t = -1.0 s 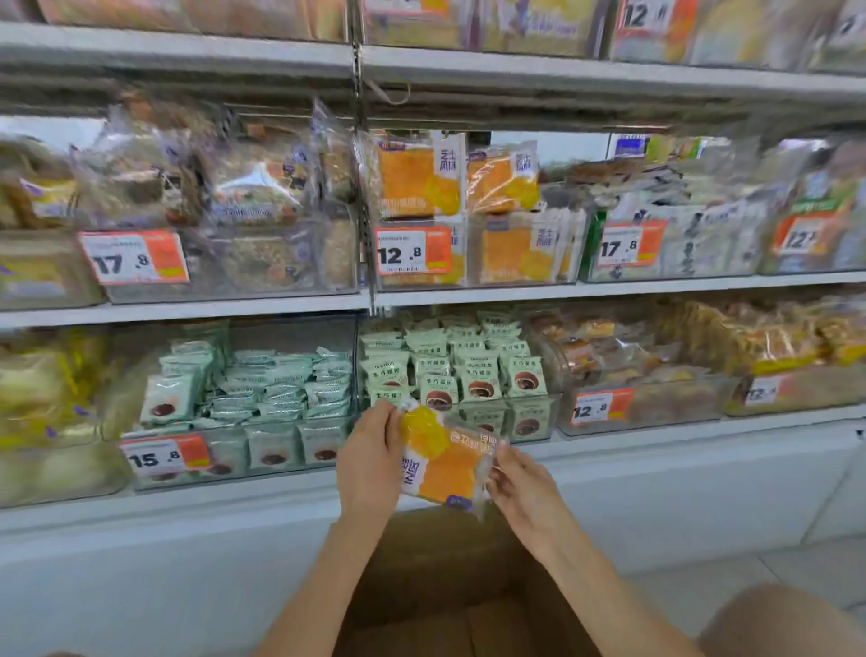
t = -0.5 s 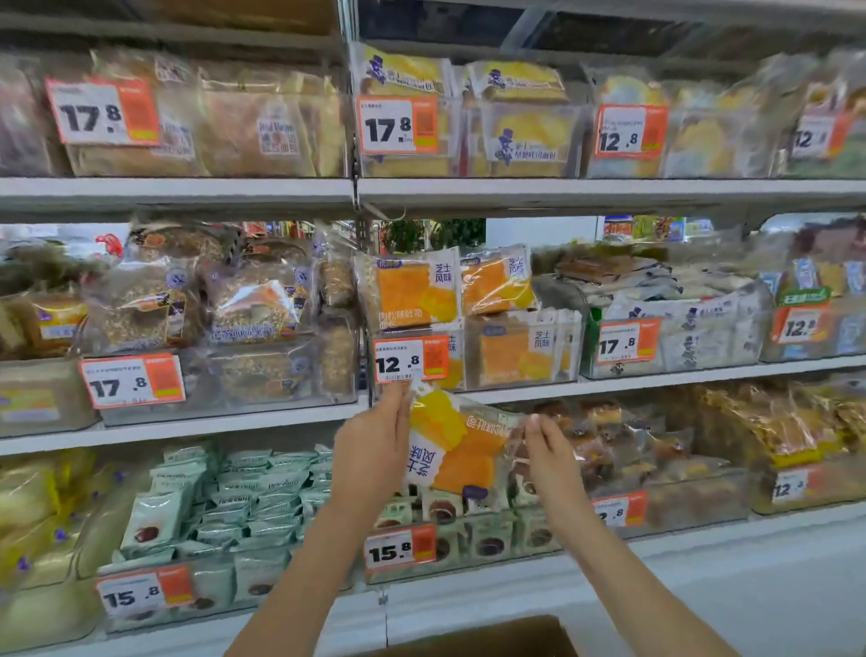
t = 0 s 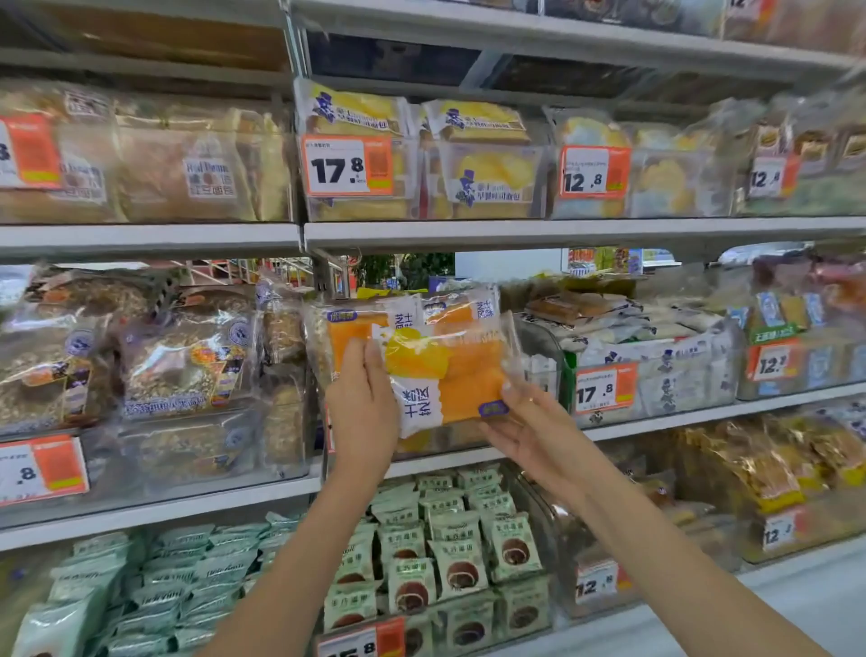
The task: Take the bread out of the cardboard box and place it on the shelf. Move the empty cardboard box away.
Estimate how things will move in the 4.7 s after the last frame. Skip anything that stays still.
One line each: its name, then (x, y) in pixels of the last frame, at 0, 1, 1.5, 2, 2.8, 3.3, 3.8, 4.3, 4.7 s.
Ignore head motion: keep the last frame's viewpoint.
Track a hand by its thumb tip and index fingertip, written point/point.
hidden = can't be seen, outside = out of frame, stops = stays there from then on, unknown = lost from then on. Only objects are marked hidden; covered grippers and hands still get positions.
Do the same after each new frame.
orange cheese bread packet: (440, 373) (369, 346) (371, 344) (380, 341) (367, 339) (367, 339) (367, 339) hidden hidden
orange cheese bread packet: (460, 313) (469, 330) (460, 327) (474, 326) (476, 329) (467, 330) (471, 339) hidden hidden
left hand: (369, 341)/(383, 371) (387, 364)/(377, 323) (376, 357)/(359, 313) (366, 347)/(337, 310) (464, 358)/(455, 324) (469, 369)/(457, 321) (452, 465)/(459, 441) outside outside
right hand: (491, 388)/(483, 375) (457, 323)/(452, 299) (447, 309)/(454, 281) (420, 329)/(431, 335) (503, 315)/(522, 310) (469, 330)/(479, 291) (504, 446)/(509, 401) outside outside

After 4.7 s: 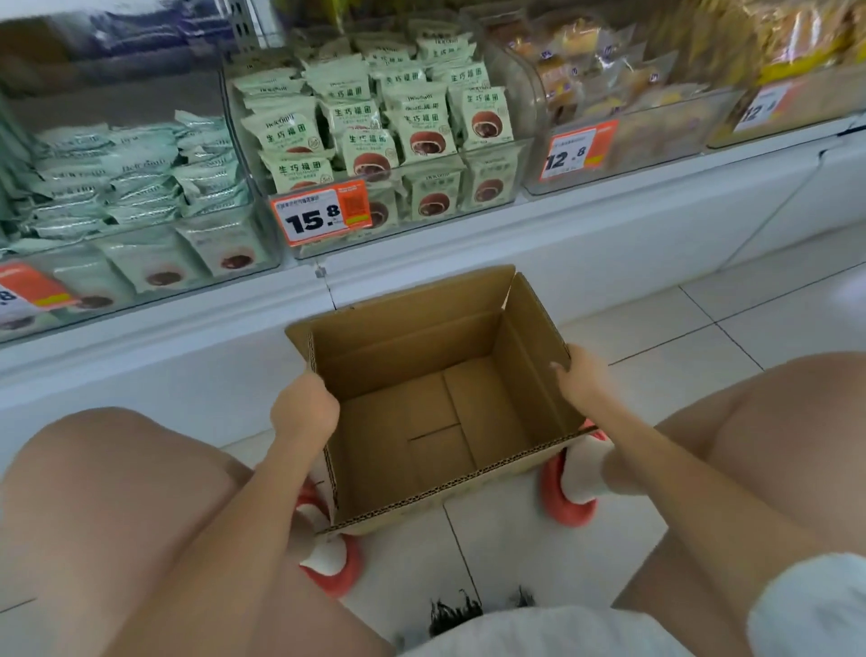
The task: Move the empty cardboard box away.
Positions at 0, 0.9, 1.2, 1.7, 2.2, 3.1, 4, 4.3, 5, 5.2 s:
open brown cardboard box: (433, 404) outside outside outside hidden hidden outside outside hidden hidden
left hand: (313, 391)/(316, 402) (610, 199)/(611, 213) (741, 191)/(737, 198) outside outside outside outside outside outside outside
right hand: (551, 360)/(556, 357) outside outside outside unknown

